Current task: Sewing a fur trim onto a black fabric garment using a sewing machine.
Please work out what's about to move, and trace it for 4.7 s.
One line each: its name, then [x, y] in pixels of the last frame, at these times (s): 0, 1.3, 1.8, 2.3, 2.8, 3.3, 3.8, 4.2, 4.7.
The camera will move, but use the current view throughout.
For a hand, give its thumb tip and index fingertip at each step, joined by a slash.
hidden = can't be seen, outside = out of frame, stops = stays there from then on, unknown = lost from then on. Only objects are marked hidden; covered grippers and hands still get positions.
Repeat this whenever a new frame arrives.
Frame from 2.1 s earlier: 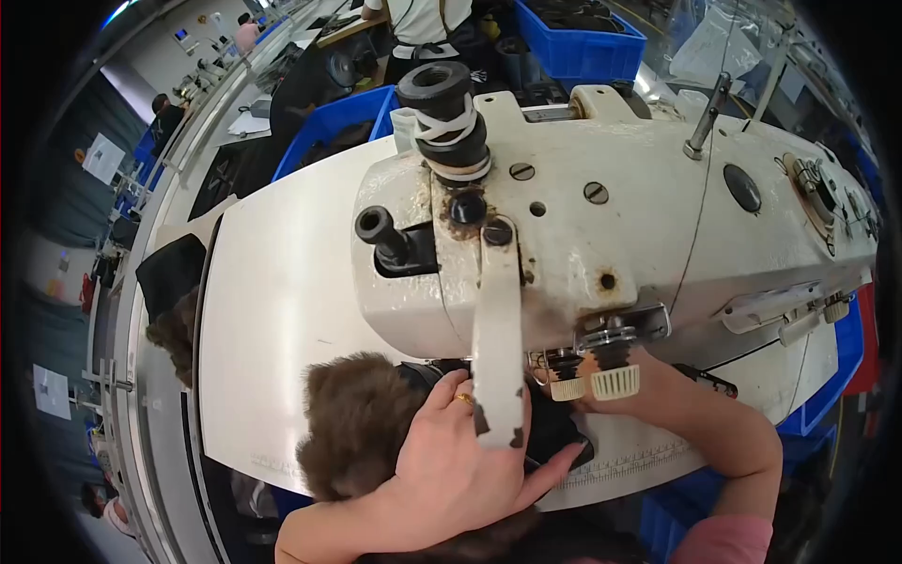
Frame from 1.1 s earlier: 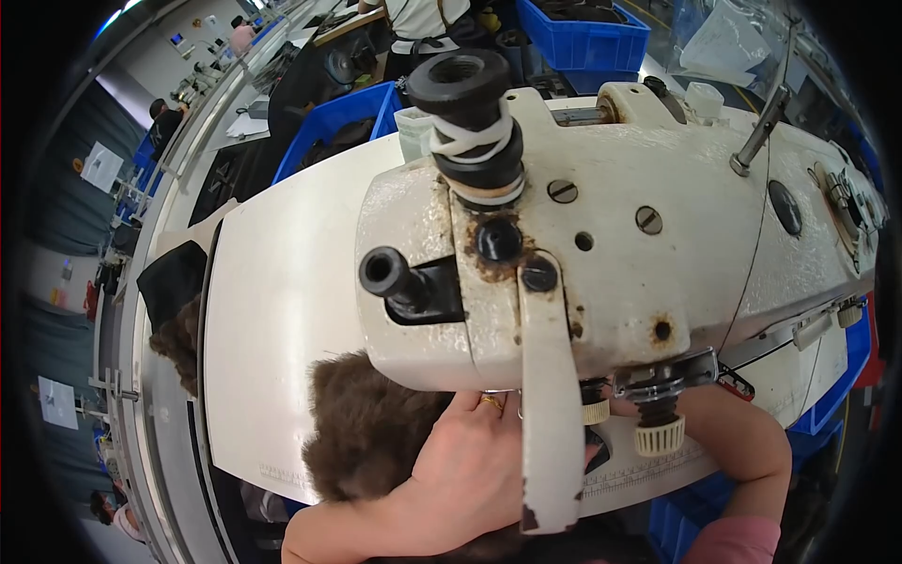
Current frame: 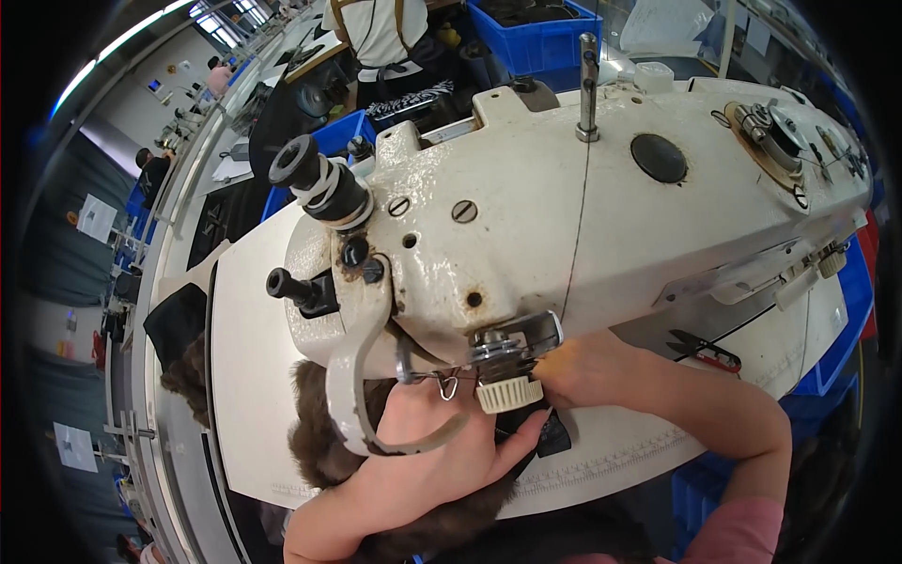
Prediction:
black fabric piece with brown fur trim and zipper: [409, 444] [375, 507] [358, 519] [360, 507] [372, 494] [405, 478] [409, 474] [350, 516] [377, 511]
left hand: [542, 422]/[475, 397] outside/[429, 560] outside/[369, 556] [406, 540]/[375, 534] [452, 542]/[419, 545] [447, 501]/[429, 494] [333, 456]/[328, 451] outside/[415, 547] [438, 561]/[440, 538]
right hand: [543, 388]/[507, 361] [483, 510]/[463, 507] [461, 528]/[456, 519] [501, 438]/[474, 420] [438, 483]/[418, 435] [457, 415]/[443, 356] [452, 463]/[454, 382] [416, 551]/[388, 511] [467, 548]/[417, 556]

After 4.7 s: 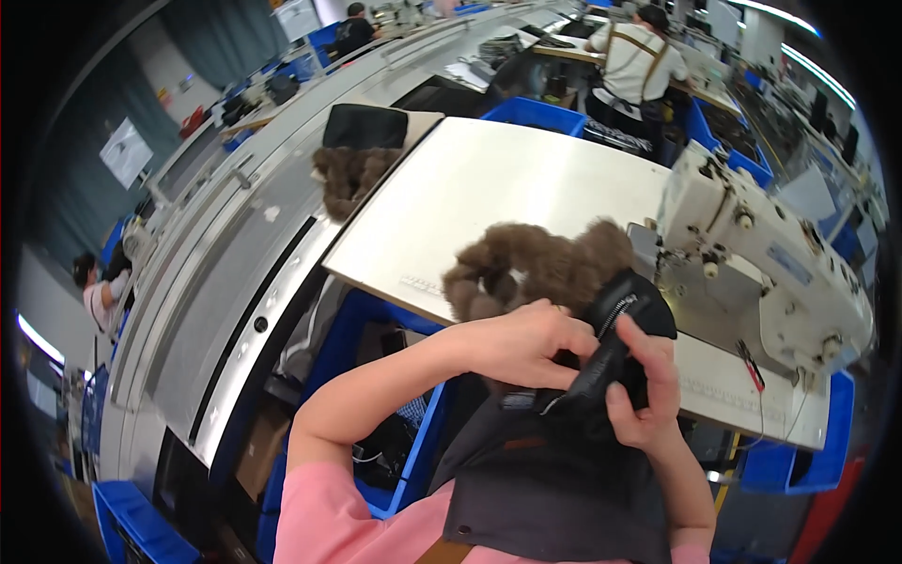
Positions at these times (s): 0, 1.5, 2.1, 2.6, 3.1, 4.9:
black fabric piece with brown fur trim and zipper: [581, 313] [537, 274] [571, 252] [576, 252] [585, 268] [595, 285]
left hand: [586, 387]/[589, 372] [595, 221]/[605, 207] [498, 286]/[520, 283] [542, 345]/[530, 307] [526, 261]/[495, 247] [594, 283]/[587, 280]
right hand: [613, 383]/[631, 335] [554, 309]/[588, 250] [580, 333]/[594, 293] [571, 274]/[576, 256] [630, 253]/[619, 227] [643, 283]/[644, 251]

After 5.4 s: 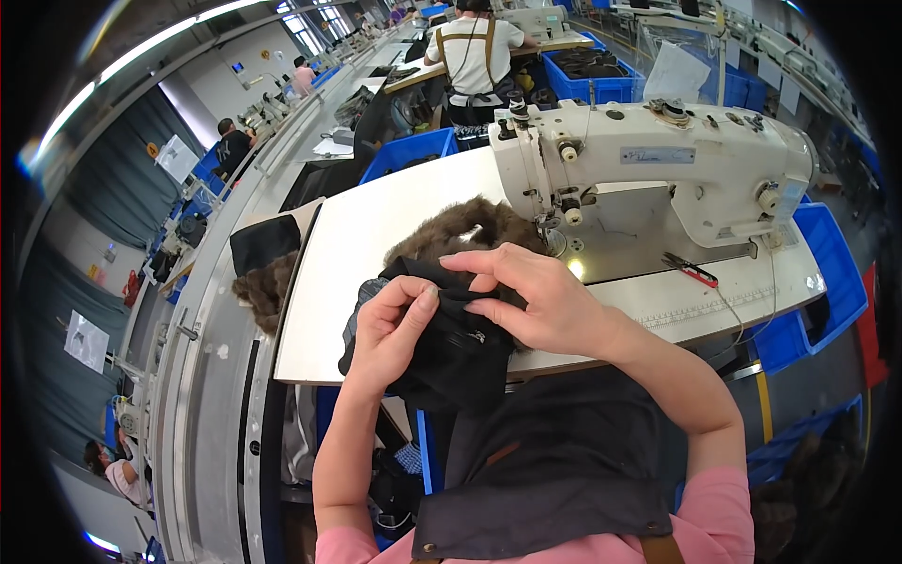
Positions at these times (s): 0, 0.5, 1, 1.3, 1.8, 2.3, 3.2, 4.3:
black fabric piece with brown fur trim and zipper: [444, 303] [443, 307] [445, 308] [447, 307] [441, 310] [452, 319] [479, 309] [478, 303]
left hand: [437, 297]/[443, 301] [435, 309]/[432, 307] [431, 310]/[432, 306] [427, 313]/[430, 310] [443, 332]/[440, 327] [437, 293]/[440, 274] [448, 318]/[456, 300] [463, 396]/[457, 384]
right hand: [479, 310]/[452, 268] [475, 292]/[455, 256] [485, 299]/[461, 262] [479, 281]/[453, 250] [470, 293]/[455, 278] [479, 282]/[464, 269] [491, 333]/[485, 287] [479, 366]/[496, 300]

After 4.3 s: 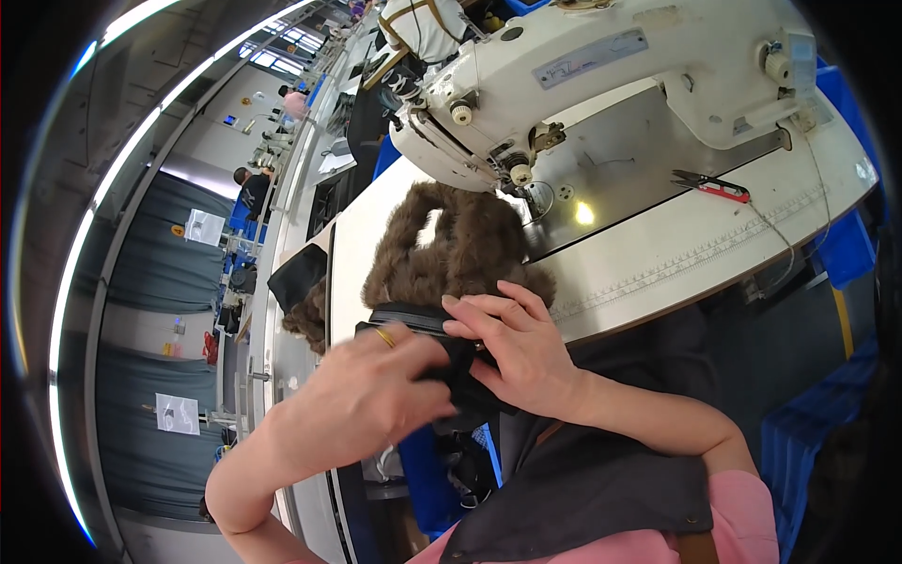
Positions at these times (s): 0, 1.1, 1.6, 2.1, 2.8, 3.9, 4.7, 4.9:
black fabric piece with brown fur trim and zipper: [440, 307] [441, 304] [433, 303] [427, 308] [421, 309] [425, 313] [444, 308] [447, 307]
left hand: [438, 406]/[425, 398] [397, 394]/[394, 387] [379, 382]/[390, 378] [415, 408]/[372, 395] [399, 357]/[391, 357] [388, 335]/[385, 301] [392, 333]/[394, 310] [400, 316]/[405, 295]
right hand: [474, 360]/[452, 302] [472, 350]/[452, 331] [426, 362]/[406, 350] [414, 351]/[390, 344] [416, 324]/[404, 319] [420, 329]/[404, 303] [472, 340]/[463, 303] [471, 337]/[472, 317]

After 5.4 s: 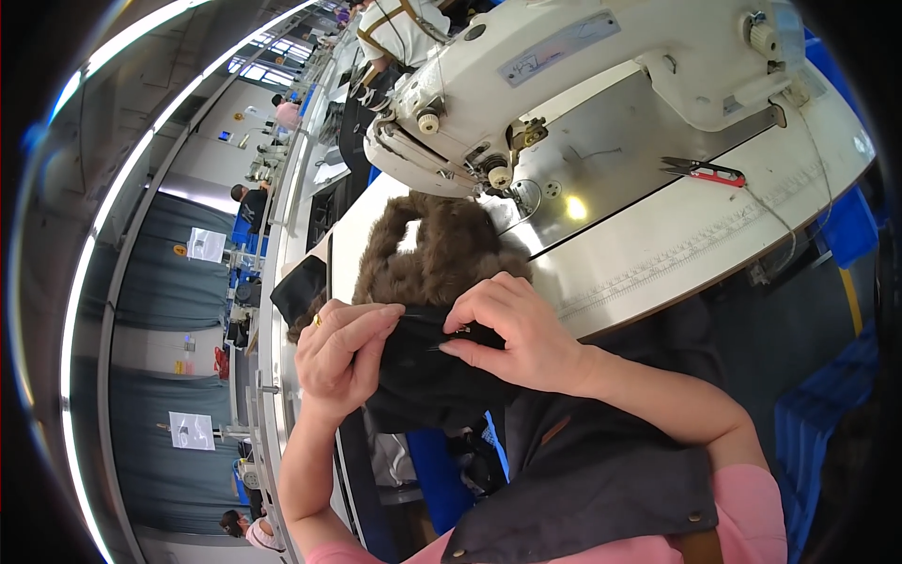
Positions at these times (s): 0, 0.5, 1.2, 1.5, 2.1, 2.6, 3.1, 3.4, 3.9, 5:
black fabric piece with brown fur trim and zipper: [434, 313] [429, 318] [423, 329] [419, 334] [404, 341] [410, 358] [394, 429] [486, 403] [526, 356] [503, 345]
left hand: [387, 317]/[393, 308] [385, 326]/[391, 314] [373, 342]/[370, 306] [386, 350]/[384, 305] [395, 332]/[395, 312] [408, 306]/[409, 288] [390, 303]/[390, 286] [516, 257]/[523, 245] [533, 248]/[535, 230] [510, 240]/[501, 215]
right hand: [461, 343]/[465, 329] [441, 359]/[440, 338] [444, 358]/[438, 339] [438, 360]/[432, 345] [439, 347]/[435, 332] [452, 345]/[451, 327] [404, 392]/[444, 394] [510, 310]/[544, 361] [575, 269]/[562, 253] [563, 278]/[539, 254]

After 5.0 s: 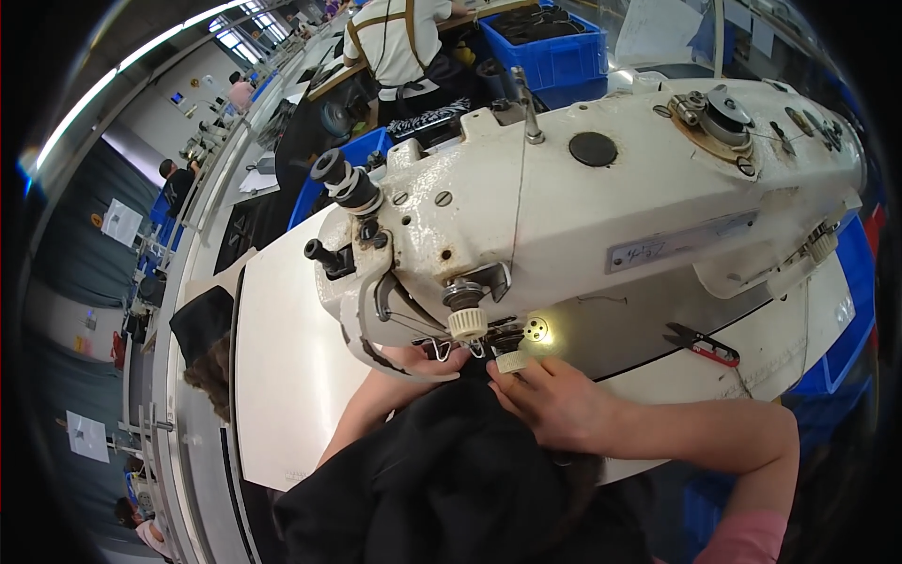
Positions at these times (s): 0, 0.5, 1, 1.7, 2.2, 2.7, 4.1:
black fabric piece with brown fur trim and zipper: [444, 477] [428, 475] [416, 459] [416, 457] [416, 457] [415, 460] [426, 458]
left hand: [461, 353]/[454, 317] [405, 309]/[393, 295] outside [478, 387]/[488, 363] [482, 383]/[486, 353] [479, 389]/[482, 354] [491, 380]/[489, 353]
right hand: [520, 413]/[499, 385] [510, 408]/[500, 380] [497, 392]/[497, 370] [526, 395]/[507, 370] [540, 336]/[540, 347] [530, 308]/[532, 344] [538, 382]/[514, 364]

